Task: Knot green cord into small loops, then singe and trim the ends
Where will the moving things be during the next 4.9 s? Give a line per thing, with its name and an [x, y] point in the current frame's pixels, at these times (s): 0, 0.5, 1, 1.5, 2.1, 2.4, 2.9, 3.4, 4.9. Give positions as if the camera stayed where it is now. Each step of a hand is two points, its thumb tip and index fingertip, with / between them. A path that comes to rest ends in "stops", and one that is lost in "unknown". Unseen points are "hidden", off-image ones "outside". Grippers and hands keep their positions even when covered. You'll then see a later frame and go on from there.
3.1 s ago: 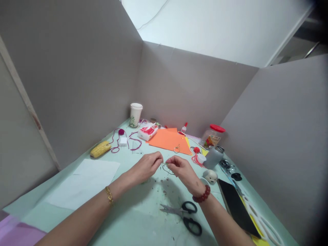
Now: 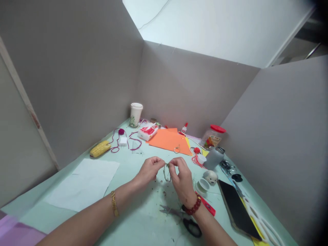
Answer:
right hand: [172, 164]/[170, 167] [171, 164]/[171, 168] [171, 166]/[172, 169] [169, 169]/[170, 167] [172, 165]/[173, 167] [171, 166]/[172, 168] [180, 161]/[175, 164] [172, 167]/[172, 169] [170, 168]/[169, 170]

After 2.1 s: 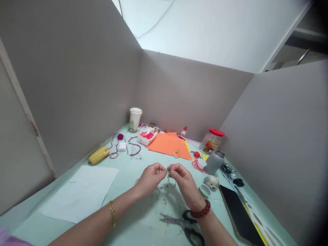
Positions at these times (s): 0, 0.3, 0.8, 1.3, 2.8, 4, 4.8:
black-handled scissors: [183, 224] [183, 224] [183, 224] [183, 224] [183, 224] [190, 225] [180, 204]
right hand: [171, 171]/[172, 173] [171, 172]/[172, 174] [179, 167]/[175, 169] [172, 173]/[172, 175] [170, 174]/[169, 176] [205, 238]/[190, 222] [181, 206]/[169, 205]

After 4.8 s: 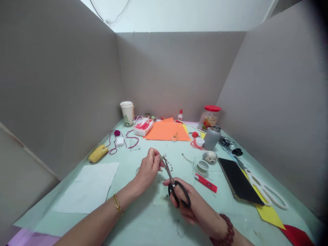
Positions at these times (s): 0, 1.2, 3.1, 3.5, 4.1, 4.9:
green cord loop: [166, 163] [171, 168] [167, 164] [167, 164] [173, 163] [167, 160]
black-handled scissors: [172, 182] [173, 176] [198, 197] [196, 199] [193, 203] [193, 203]
left hand: [160, 155]/[160, 158] [165, 160]/[166, 164] [159, 155]/[160, 159] [160, 156]/[161, 159] [158, 157]/[164, 154] [163, 159]/[166, 162]
right hand: [173, 183]/[165, 184] [178, 172]/[167, 178] [205, 206]/[197, 192] unknown

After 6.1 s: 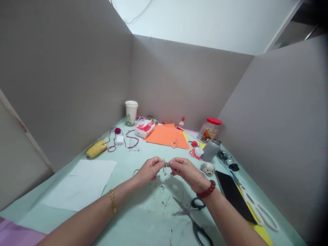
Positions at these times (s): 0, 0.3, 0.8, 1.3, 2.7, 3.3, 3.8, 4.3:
green cord loop: [168, 169] [168, 168] [165, 167] [164, 164] [157, 147] [159, 143] stops
green cord loop with pale beads: [136, 172] [136, 172] [136, 172] [136, 172] [136, 172] [136, 172] [136, 172] [143, 173]
left hand: [166, 162]/[164, 168] [167, 163]/[164, 169] [164, 159]/[163, 166] [163, 159]/[160, 164] [148, 151]/[148, 149] [144, 153]/[145, 156] [140, 161]/[139, 165] [141, 167]/[141, 169]
right hand: [170, 162]/[172, 168] [170, 161]/[173, 168] [170, 160]/[172, 166] [168, 160]/[169, 163] [158, 144]/[159, 145] [159, 139]/[160, 139] [162, 137]/[163, 138] [163, 156]/[164, 160]

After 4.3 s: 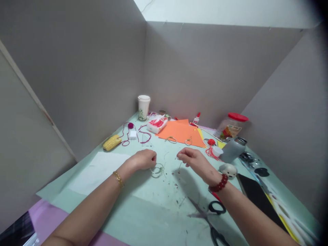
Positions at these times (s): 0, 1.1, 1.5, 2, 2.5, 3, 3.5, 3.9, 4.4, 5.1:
green cord loop with pale beads: [157, 170] [188, 160] [191, 169] [192, 167] [190, 168] [190, 169] [189, 168] [188, 168] [189, 168] [190, 171]
left hand: [154, 163]/[154, 165] [179, 163]/[179, 162] [186, 160]/[182, 167] [188, 163]/[183, 169] [184, 160]/[181, 167] [184, 159]/[182, 166] [187, 164]/[183, 169] [187, 167]/[183, 170] [187, 168]/[183, 172] [187, 165]/[181, 172]
right hand: [178, 154]/[179, 159] [190, 160]/[188, 162] [191, 165]/[189, 167] [188, 171]/[187, 168] [191, 167]/[186, 173] [189, 170]/[186, 175] [188, 174]/[185, 175] stops

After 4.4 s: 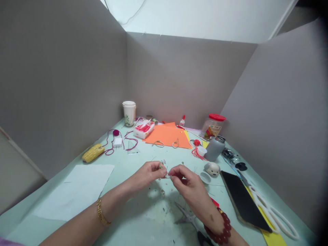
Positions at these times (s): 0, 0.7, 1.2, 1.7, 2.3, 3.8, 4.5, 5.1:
left hand: [169, 171]/[165, 176] [168, 169]/[163, 177] [168, 168]/[163, 177] [168, 167]/[162, 177] [168, 167]/[161, 177] [167, 164]/[159, 174] [166, 163]/[159, 173] [167, 166]/[164, 173]
right hand: [173, 176]/[170, 178] [170, 178]/[169, 180] [170, 178]/[170, 179] [170, 177]/[170, 181] [169, 179]/[169, 183] [172, 186]/[168, 181] [171, 183]/[167, 179] [169, 177]/[171, 180]

